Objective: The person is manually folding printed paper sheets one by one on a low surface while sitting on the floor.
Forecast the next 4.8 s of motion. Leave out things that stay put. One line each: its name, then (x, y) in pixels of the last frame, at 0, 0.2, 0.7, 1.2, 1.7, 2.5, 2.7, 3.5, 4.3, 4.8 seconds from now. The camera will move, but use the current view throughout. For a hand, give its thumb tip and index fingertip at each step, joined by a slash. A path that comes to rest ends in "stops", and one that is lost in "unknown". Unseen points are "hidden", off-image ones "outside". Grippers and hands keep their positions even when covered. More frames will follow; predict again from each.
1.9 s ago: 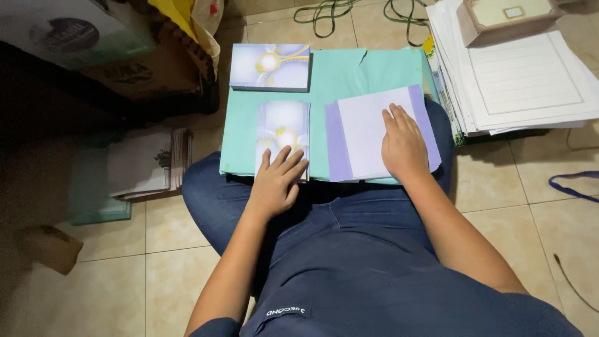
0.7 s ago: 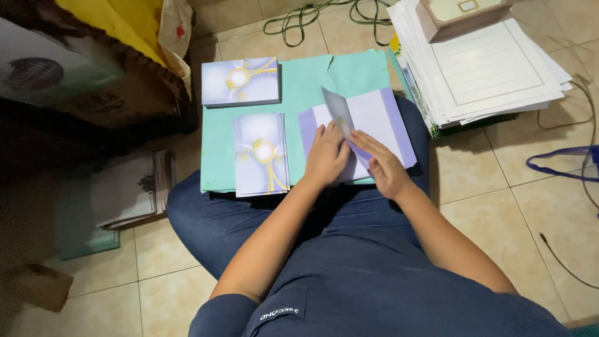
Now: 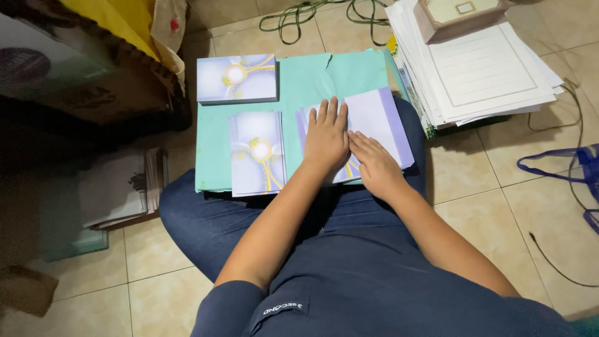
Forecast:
left hand: (344, 132)/(344, 104) (342, 132)/(341, 108) (341, 130)/(334, 106) (341, 131)/(334, 107) (342, 133)/(341, 111) (342, 135)/(344, 110) (341, 133)/(341, 110) (339, 132)/(338, 112) stops
right hand: (363, 161)/(347, 141) (359, 143)/(348, 122) (357, 140)/(347, 118) (367, 167)/(351, 146) (356, 144)/(350, 121) (363, 161)/(354, 138) (364, 158)/(354, 136) (356, 140)/(343, 119) (352, 129)/(338, 108) (363, 160)/(351, 137)

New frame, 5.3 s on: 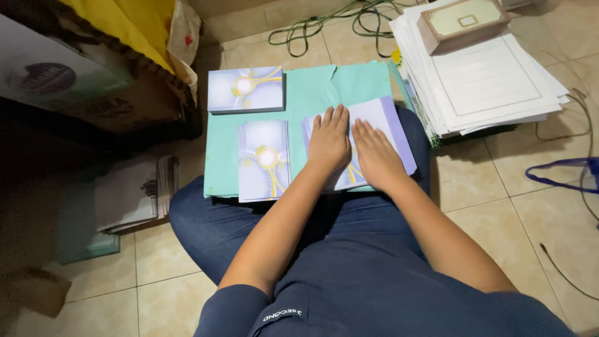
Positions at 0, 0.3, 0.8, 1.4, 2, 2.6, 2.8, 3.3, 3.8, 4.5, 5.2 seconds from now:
lavender printed sheet with gold ornament: (333, 151) (334, 149) (334, 151) (327, 160) (268, 161) stops
lavender printed sheet with gold ornament: (379, 119) (379, 119) (379, 119) (379, 119) (379, 119) (361, 141) (365, 138) (338, 146) (332, 151) stops
left hand: (344, 134)/(345, 110) (348, 143)/(343, 117) (348, 151)/(343, 125) (331, 193)/(349, 170) (315, 193)/(299, 160) (370, 162)/(367, 135) (372, 162)/(364, 135) (322, 138)/(306, 116) (347, 141)/(342, 117) (347, 142)/(341, 118) (346, 134)/(344, 110)
right hand: (362, 150)/(354, 127) (367, 159)/(357, 137) (364, 151)/(356, 129) (369, 155)/(362, 149) (358, 158)/(364, 148) (392, 151)/(413, 133) (398, 149)/(412, 128) (361, 163)/(357, 148) (367, 162)/(353, 144) (362, 145)/(353, 123) (365, 157)/(356, 135)

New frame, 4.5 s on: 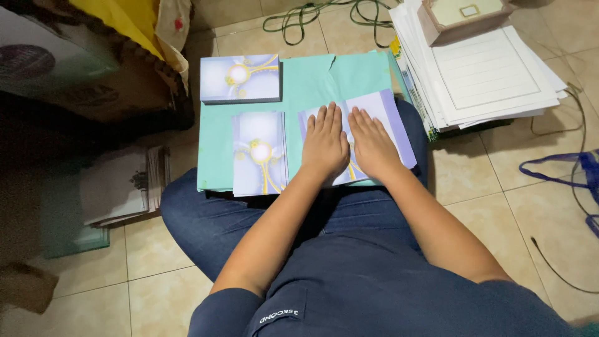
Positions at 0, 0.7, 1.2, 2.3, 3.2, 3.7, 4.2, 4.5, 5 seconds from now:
right hand: (359, 138)/(350, 115) (361, 149)/(352, 127) (367, 156)/(349, 135) (357, 130)/(348, 107) (367, 152)/(349, 129) (357, 132)/(348, 107) (358, 133)/(348, 110) (359, 134)/(347, 112) (355, 125)/(338, 104)

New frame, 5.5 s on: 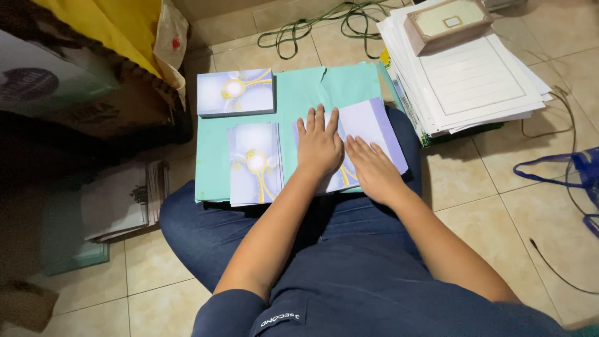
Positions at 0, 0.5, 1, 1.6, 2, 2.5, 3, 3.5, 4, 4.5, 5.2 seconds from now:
lavender printed sheet with gold ornament: (325, 154) (323, 154) (325, 154) (325, 155) (326, 154) (324, 172) (256, 166) stops
lavender printed sheet with gold ornament: (370, 125) (370, 125) (370, 125) (370, 125) (370, 125) (370, 125) (370, 125) (370, 125) (350, 143) (335, 141) (322, 148)
left hand: (334, 134)/(333, 111) (334, 134)/(331, 111) (332, 133)/(325, 110) (332, 135)/(325, 112) (335, 134)/(327, 111) (341, 229)/(342, 175) (269, 194)/(277, 177) (338, 167)/(339, 144) (354, 160)/(351, 134) (336, 154)/(338, 135) (334, 140)/(329, 114)
right hand: (359, 164)/(345, 143) (357, 163)/(348, 141) (345, 129)/(336, 108) (346, 132)/(330, 112) (363, 166)/(352, 143) (365, 157)/(351, 148) (355, 159)/(351, 151) (353, 159)/(352, 150) (373, 157)/(403, 134) (363, 162)/(342, 146) (356, 158)/(338, 136)

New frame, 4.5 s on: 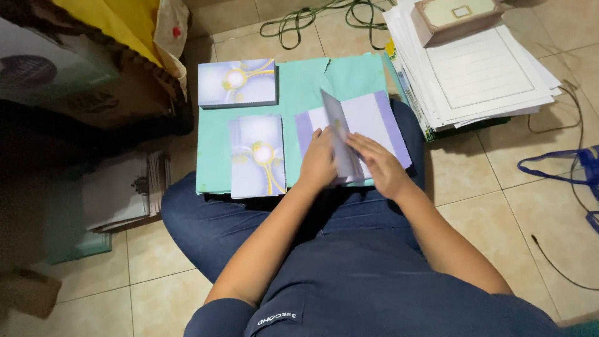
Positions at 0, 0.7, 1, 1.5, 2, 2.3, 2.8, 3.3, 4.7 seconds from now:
lavender printed sheet with gold ornament: (337, 136) (325, 146) stops
left hand: (339, 149)/(341, 130) (337, 135)/(333, 109) (336, 135)/(333, 110) (337, 133)/(337, 110) (337, 133)/(334, 108) (337, 132)/(333, 108) (334, 131)/(336, 106) (334, 131)/(331, 107) (341, 143)/(341, 116)
right hand: (366, 157)/(345, 141) (359, 154)/(341, 131) (351, 134)/(339, 111) (352, 138)/(343, 115) (365, 168)/(348, 146) (353, 131)/(343, 108) (352, 137)/(344, 113) (364, 165)/(352, 143) (358, 160)/(348, 139)

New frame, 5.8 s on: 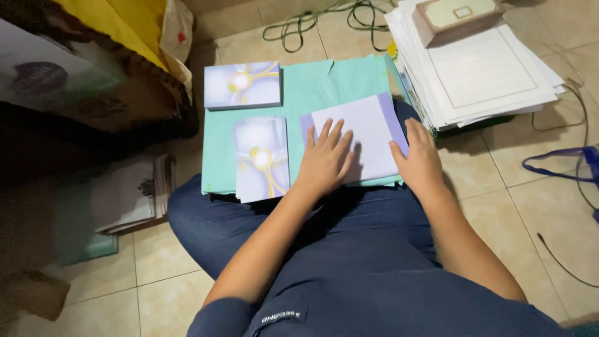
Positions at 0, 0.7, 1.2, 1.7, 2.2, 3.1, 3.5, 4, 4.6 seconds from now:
lavender printed sheet with gold ornament: (355, 140) (342, 137) (328, 149) (327, 153) stops
left hand: (353, 153)/(350, 132) (345, 151)/(346, 131) (341, 136)/(336, 113) (338, 135)/(335, 114) (337, 136)/(332, 114) (337, 135)/(337, 113) (336, 136)/(334, 112) (335, 135)/(333, 112) (341, 135)/(337, 113)
right hand: (392, 144)/(407, 122) (368, 158)/(348, 143) (357, 159)/(346, 147) (356, 148)/(343, 128) (351, 133)/(336, 114) (355, 145)/(345, 123) (356, 151)/(346, 129) (363, 174)/(347, 152) (357, 155)/(348, 132)

